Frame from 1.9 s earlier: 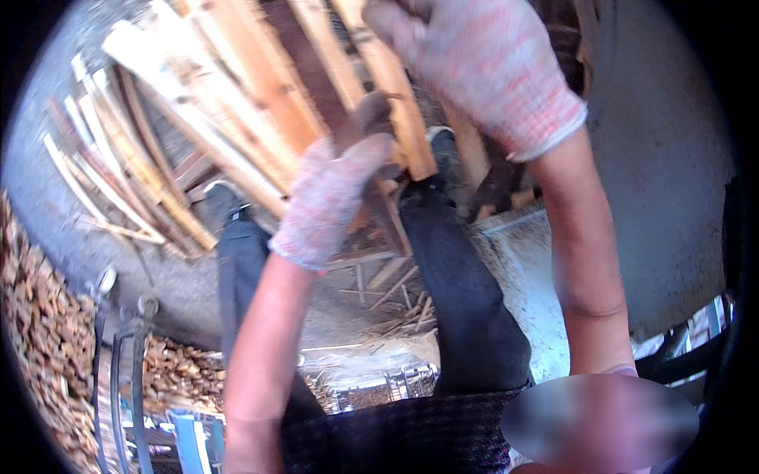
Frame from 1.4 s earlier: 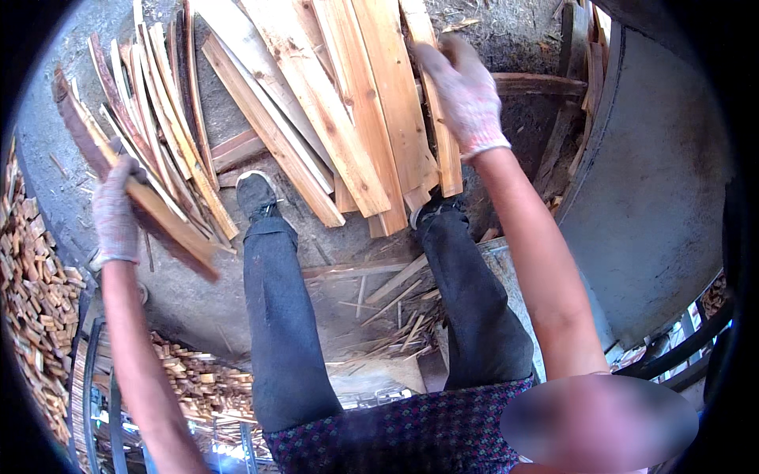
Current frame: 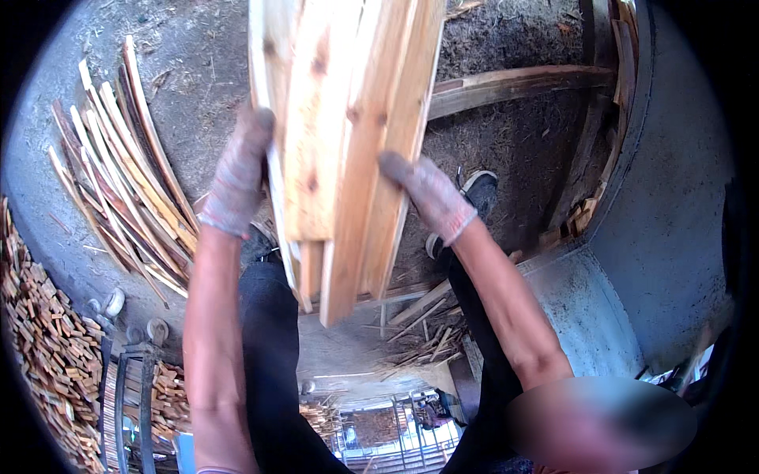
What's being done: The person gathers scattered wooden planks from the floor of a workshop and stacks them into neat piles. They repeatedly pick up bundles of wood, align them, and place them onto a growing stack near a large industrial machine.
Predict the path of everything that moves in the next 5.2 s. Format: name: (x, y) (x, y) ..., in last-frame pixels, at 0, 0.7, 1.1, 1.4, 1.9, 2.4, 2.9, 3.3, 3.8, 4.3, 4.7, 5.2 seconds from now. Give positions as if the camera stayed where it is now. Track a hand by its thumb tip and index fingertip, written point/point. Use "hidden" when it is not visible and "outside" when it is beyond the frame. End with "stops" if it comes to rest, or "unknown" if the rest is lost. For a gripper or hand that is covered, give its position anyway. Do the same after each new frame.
bundle of wide wooden planks: (342, 118) (346, 150) (348, 162) (343, 174) (333, 154) (337, 153) (393, 209) hidden hidden hidden hidden hidden
left hand: (270, 112)/(283, 100) (283, 181)/(294, 141) (273, 198)/(299, 164) (282, 227)/(302, 184) (281, 218)/(306, 188) (262, 190)/(295, 157) (281, 256)/(335, 202) unknown
right hand: (381, 156)/(372, 160) (402, 168)/(384, 157) (403, 184)/(384, 169) (405, 201)/(388, 191) (397, 196)/(379, 179) (403, 190)/(388, 176) (485, 211)/(468, 191) (637, 465)/(613, 373) unknown

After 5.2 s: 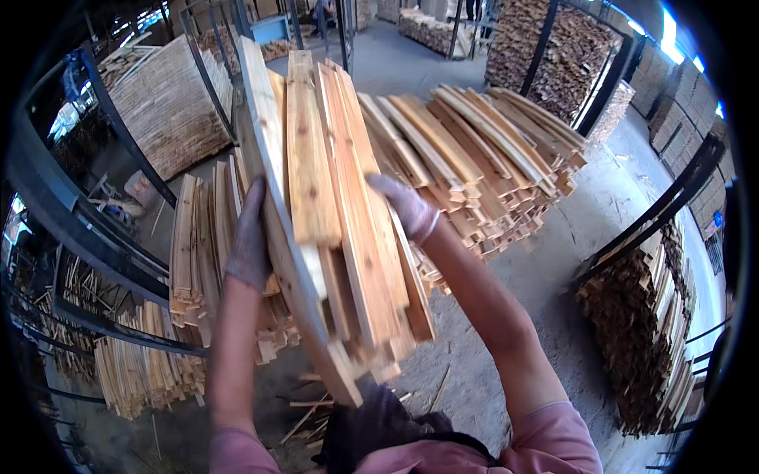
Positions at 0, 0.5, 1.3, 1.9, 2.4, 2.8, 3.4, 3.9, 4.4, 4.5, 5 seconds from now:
bundle of wide wooden planks: (326, 207) (317, 198) (305, 176) (304, 190) (314, 200) (316, 211) hidden hidden hidden hidden hidden
left hand: (264, 181)/(283, 182) (302, 200)/(270, 180) (295, 169)/(260, 154) (277, 168)/(257, 162) (280, 170)/(261, 159) (281, 170)/(267, 155) (386, 201)/(377, 176) (474, 326)/(481, 313) (546, 365)/(541, 359) (548, 367)/(543, 361) (565, 370)/(560, 366)
right hand: (372, 178)/(354, 189) (360, 200)/(375, 179) (303, 121)/(318, 114) (265, 132)/(279, 134) (308, 155)/(319, 135) (338, 268)/(368, 233) (449, 444)/(440, 450) (497, 452)/(490, 450) outside outside outside

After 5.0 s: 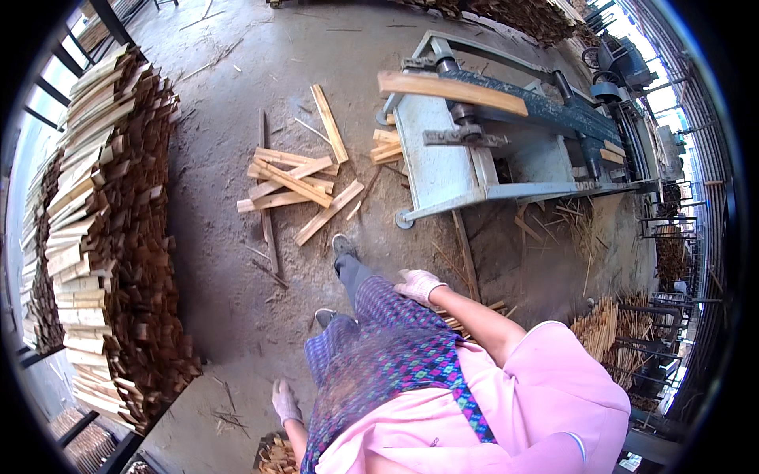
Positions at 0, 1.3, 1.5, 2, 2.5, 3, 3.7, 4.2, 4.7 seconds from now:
bundle of pale wooden planks: (291, 181) (291, 181) (291, 181) (300, 195) (284, 215) (285, 219) (287, 225) (290, 227) (292, 230)
single pale yellow plank: (330, 122) (330, 122) (330, 122) (330, 122) (330, 122) (337, 129) (298, 212) (294, 214) hidden
left hand: (286, 382)/(283, 378) (299, 264)/(304, 268) (311, 245)/(326, 251) (286, 212)/(288, 223) (274, 221)/(279, 222) (285, 223)/(278, 233) (277, 225)/(281, 231) (280, 226)/(287, 229) (282, 224)/(291, 226)
right hand: (397, 289)/(403, 276) (319, 199)/(328, 190) (300, 182)/(309, 170) (289, 169)/(300, 160) (282, 199)/(288, 197) (331, 150)/(344, 142) (292, 197)/(305, 195) (285, 212)/(294, 212) (293, 214)/(296, 216)

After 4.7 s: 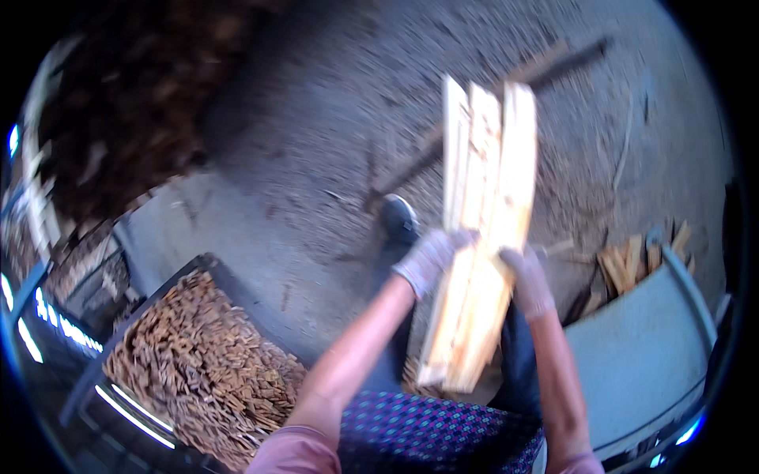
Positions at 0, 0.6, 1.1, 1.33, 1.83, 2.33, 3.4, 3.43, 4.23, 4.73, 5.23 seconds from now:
bundle of pale wooden planks: (480, 237) (368, 368) hidden (33, 164) (62, 121) (66, 121) hidden hidden hidden hidden hidden
left hand: (486, 237)/(488, 239) (369, 432)/(387, 369) unknown
right hand: (514, 255)/(508, 238) (407, 445)/(433, 375) unknown

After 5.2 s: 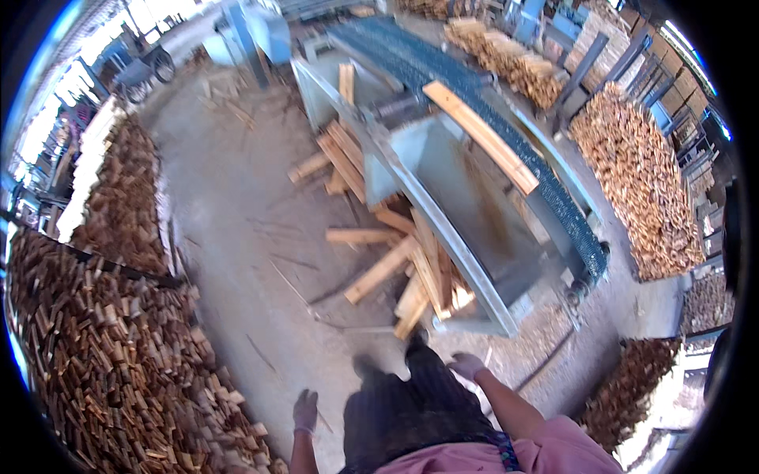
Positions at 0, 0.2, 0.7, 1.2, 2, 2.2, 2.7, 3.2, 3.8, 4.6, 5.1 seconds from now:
bundle of tan wooden planks: (421, 261) (421, 261) (421, 261) (443, 271) (444, 274) (434, 277) (420, 280) (399, 289) (349, 303) (355, 300) (357, 290)
wide knotty plank: hidden hidden hidden hidden hidden hidden hidden hidden (397, 277) (381, 290) (368, 285)
left hand: (314, 394)/(308, 391) (320, 396)/(311, 391) (339, 355)/(326, 345) (361, 286)/(355, 264) (432, 277)/(421, 276) (426, 277)/(416, 276) (409, 272)/(409, 273) (375, 297)/(375, 301) (342, 312)/(346, 314) (351, 302)/(337, 301) (373, 299)/(356, 285)
right hand: (446, 366)/(454, 356) (429, 351)/(435, 343) (425, 325)/(435, 320) (464, 271)/(471, 265) (478, 256)/(471, 249) (451, 258)/(450, 260) (429, 276)/(429, 277) (391, 304)/(393, 305) (353, 318)/(360, 313) (357, 276)/(369, 266) (442, 280)/(445, 260)

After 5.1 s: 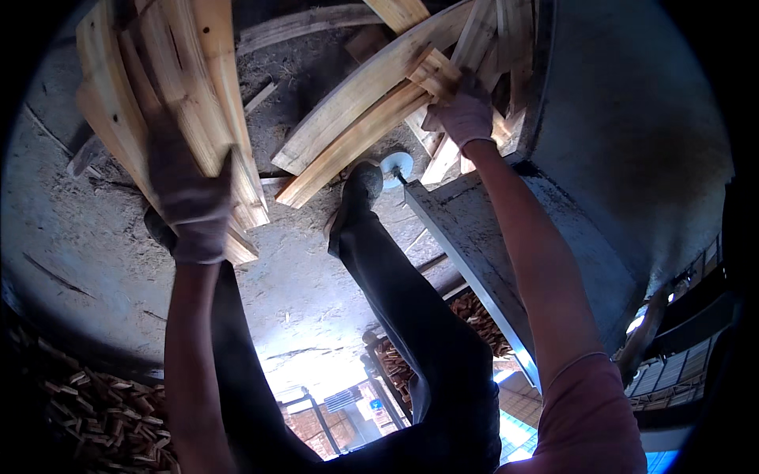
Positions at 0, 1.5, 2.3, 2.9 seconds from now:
bundle of tan wooden planks: (178, 118) (176, 132) (153, 120) (159, 119)
ridged brown plank: (451, 85) (199, 115) hidden hidden
broad pale plank: (362, 89) (137, 132) hidden hidden
long light plank: hidden outside (228, 80) (231, 54)
yellowish wooden plank: (397, 12) (397, 12) (397, 12) (361, 8)
left hand: (234, 145)/(171, 106) (223, 253)/(212, 240) (195, 177)/(130, 169) (289, 149)/(246, 101)
right hand: (434, 104)/(468, 69) (197, 51)/(226, 36) (246, 201)/(282, 137) (362, 54)/(383, 33)

